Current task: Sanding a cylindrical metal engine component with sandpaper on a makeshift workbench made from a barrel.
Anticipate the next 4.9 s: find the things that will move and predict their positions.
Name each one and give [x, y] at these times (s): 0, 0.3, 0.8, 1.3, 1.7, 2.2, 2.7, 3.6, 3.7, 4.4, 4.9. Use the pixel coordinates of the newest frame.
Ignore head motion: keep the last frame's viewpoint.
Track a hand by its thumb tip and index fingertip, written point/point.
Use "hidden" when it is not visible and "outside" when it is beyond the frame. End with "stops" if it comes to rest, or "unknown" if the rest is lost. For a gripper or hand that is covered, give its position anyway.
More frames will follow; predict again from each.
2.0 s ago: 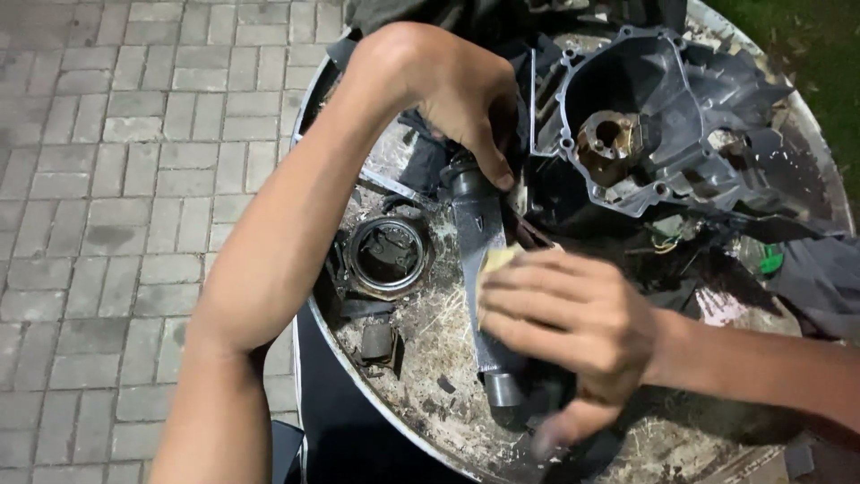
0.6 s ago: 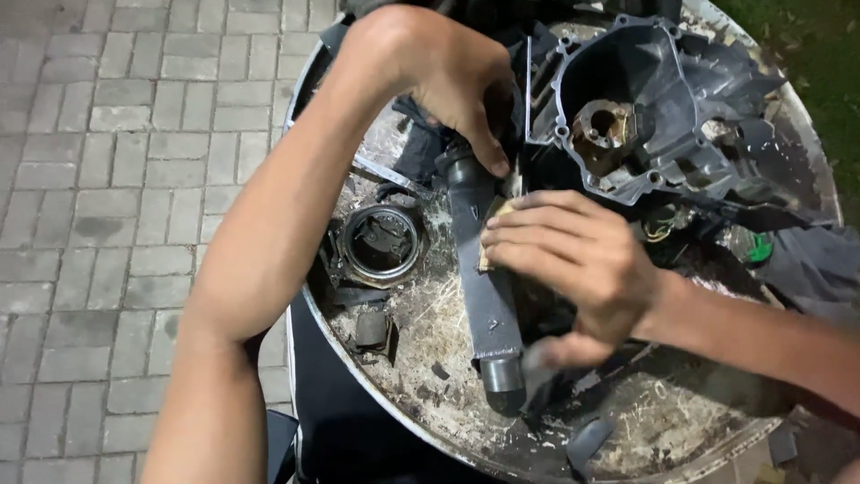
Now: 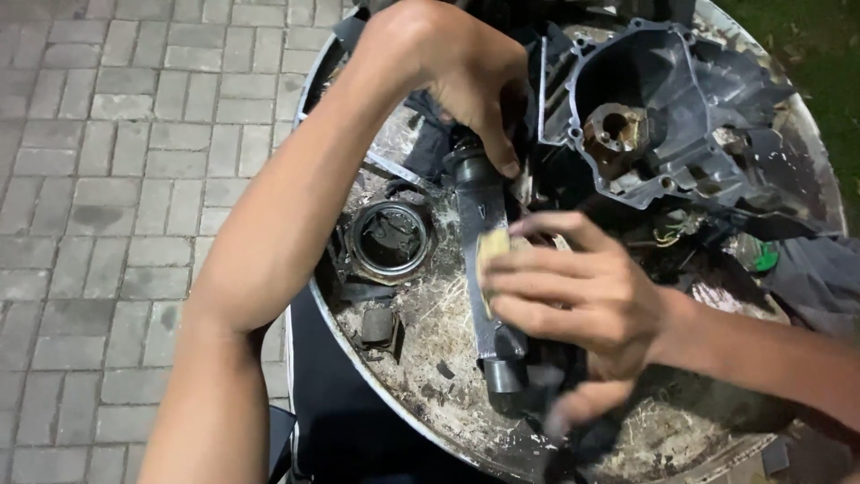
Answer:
small yellow piece of sandpaper: [493, 265] [500, 269] [496, 255] [512, 223] [513, 214] [506, 235] [505, 245] [490, 276] [504, 247] [483, 250] [486, 250]
left hand: [508, 182]/[503, 152] [513, 185]/[486, 150] [512, 180]/[490, 150] [512, 181]/[491, 148] [517, 179]/[496, 148] [514, 176]/[492, 146] [515, 179]/[497, 148] [516, 176]/[513, 145] [517, 177]/[511, 143] [509, 178]/[503, 134] [498, 186]/[478, 141]
right hand: [543, 416]/[492, 306] [556, 415]/[495, 300] [545, 406]/[488, 296] [531, 362]/[496, 265] [516, 269]/[495, 257] [520, 301]/[493, 284] [521, 312]/[492, 291] [527, 343]/[493, 311] [530, 336]/[497, 305] [515, 362]/[475, 282] [514, 353]/[482, 268]

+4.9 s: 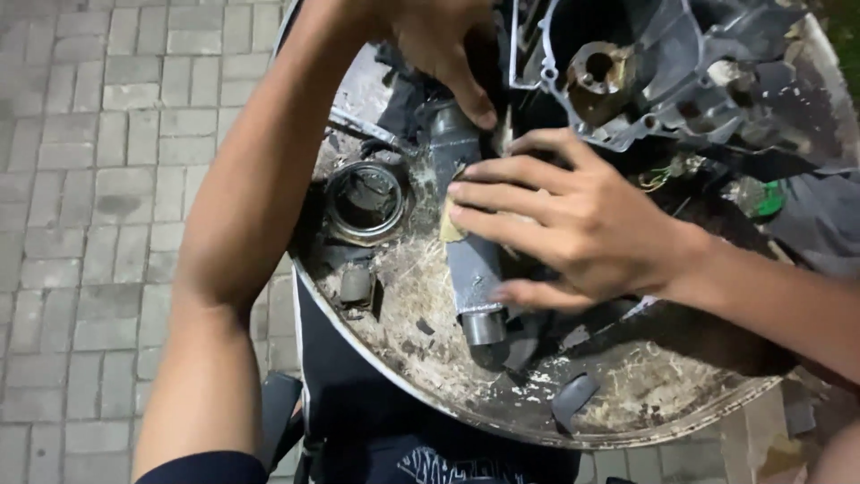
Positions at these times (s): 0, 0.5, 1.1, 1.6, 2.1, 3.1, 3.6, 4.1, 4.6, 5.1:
small yellow piece of sandpaper: [456, 208] [447, 254] [461, 259] [477, 223] [477, 192] [466, 227] [468, 188] [462, 199] [474, 252] [480, 250]
left hand: [477, 147]/[458, 102] [489, 138]/[473, 109] [494, 135]/[470, 102] [494, 137]/[473, 109] [493, 138]/[475, 108] [492, 134]/[449, 95] [497, 133]/[461, 101] [495, 132]/[456, 100] [495, 135]/[486, 54] [495, 134]/[468, 84]
right hand: [486, 310]/[453, 228] [493, 337]/[450, 258] [522, 309]/[461, 265] [499, 312]/[476, 232] [495, 276]/[476, 203] [486, 290]/[472, 243] [486, 267]/[473, 207] [502, 291]/[460, 217] [498, 326]/[474, 266] [503, 333]/[493, 306]

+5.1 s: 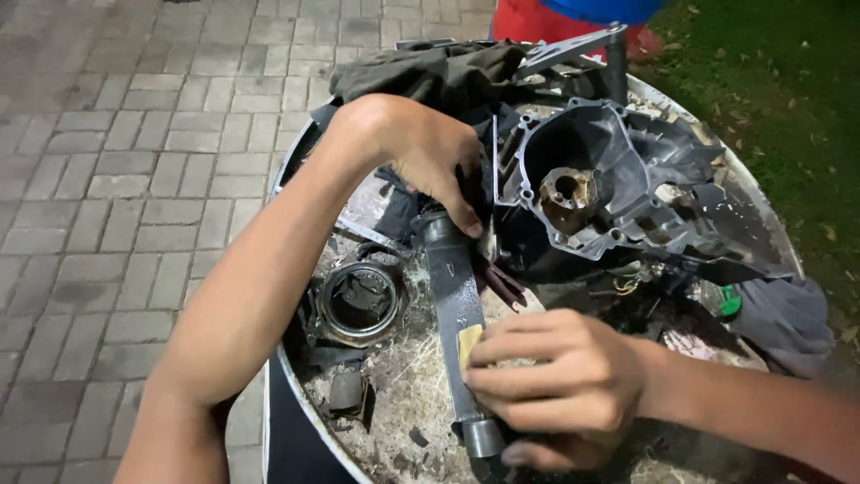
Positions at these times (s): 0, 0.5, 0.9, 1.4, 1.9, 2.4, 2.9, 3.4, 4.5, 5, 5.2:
long gray metal part with cylindrical ends: [460, 328] [461, 329] [460, 326] [460, 327] [459, 327] [464, 292] [465, 266] [468, 266] [469, 268] [467, 270] [463, 267]
small yellow piece of sandpaper: [472, 351] [472, 353] [485, 361] [485, 372] [501, 343] [515, 319] [526, 299] [515, 314] [527, 308] [533, 311] [522, 326]
left hand: [479, 239]/[453, 193] [477, 240]/[448, 194] [480, 238]/[453, 196] [480, 239]/[445, 205] [464, 259]/[439, 208] [441, 230]/[430, 200] [435, 213]/[406, 174] [460, 226]/[459, 189] [453, 253]/[453, 216] [451, 252]/[454, 188] [449, 253]/[455, 182]
right hand: [501, 441]/[486, 409] [513, 452]/[503, 406] [509, 433]/[483, 394] [521, 406]/[482, 392] outside/[484, 416] [517, 396]/[518, 383] [540, 373]/[506, 358] [523, 383]/[513, 349] [527, 388]/[548, 363] [529, 398]/[562, 367] [531, 407]/[552, 369]

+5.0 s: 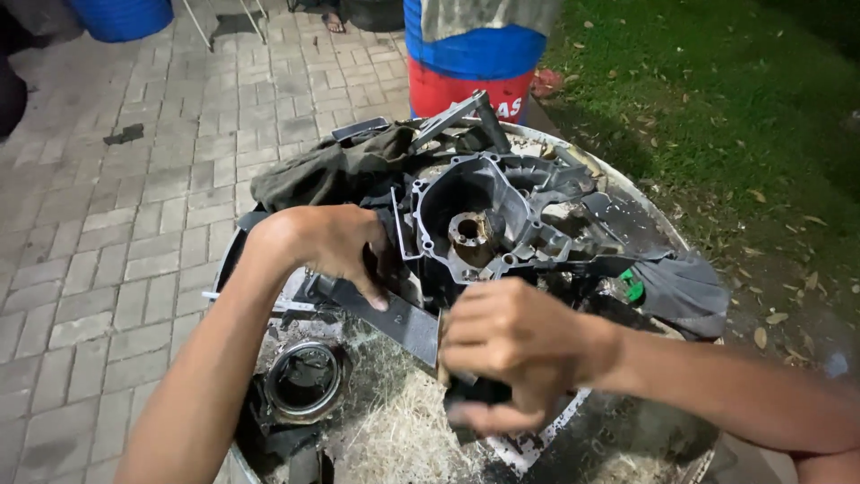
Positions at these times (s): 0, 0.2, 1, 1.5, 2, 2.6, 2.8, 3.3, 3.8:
small yellow piece of sandpaper: [443, 346] [437, 361] [438, 360] [437, 364] [443, 350] [448, 337] [449, 341] [444, 358] [444, 353]
left hand: [380, 311]/[377, 253] [379, 313]/[377, 248] [380, 313]/[369, 264] [380, 313]/[373, 255] [381, 314]/[381, 254] [379, 302]/[363, 270] [379, 302]/[370, 261] [378, 302]/[368, 266] [377, 302]/[375, 264]
right hand: [452, 425]/[481, 388] [454, 432]/[474, 392] [440, 416]/[468, 386] [444, 418]/[476, 386] [424, 375]/[468, 379] [417, 412]/[441, 352] [438, 424]/[461, 364] [452, 388]/[485, 376] [446, 382]/[485, 378]

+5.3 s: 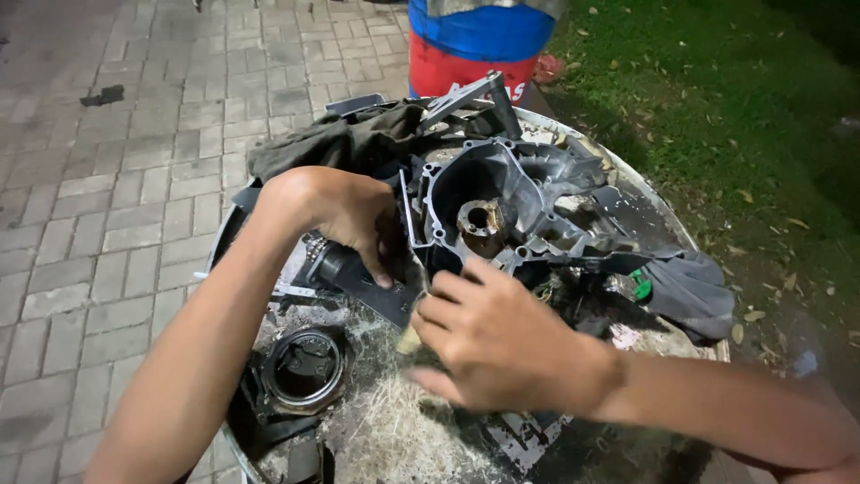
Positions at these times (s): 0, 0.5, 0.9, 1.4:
small yellow piece of sandpaper: [410, 337] [411, 336] [403, 358] [401, 355]
right hand: [400, 388]/[424, 349] [396, 400]/[417, 340] [398, 421]/[410, 353] [386, 424]/[409, 341]

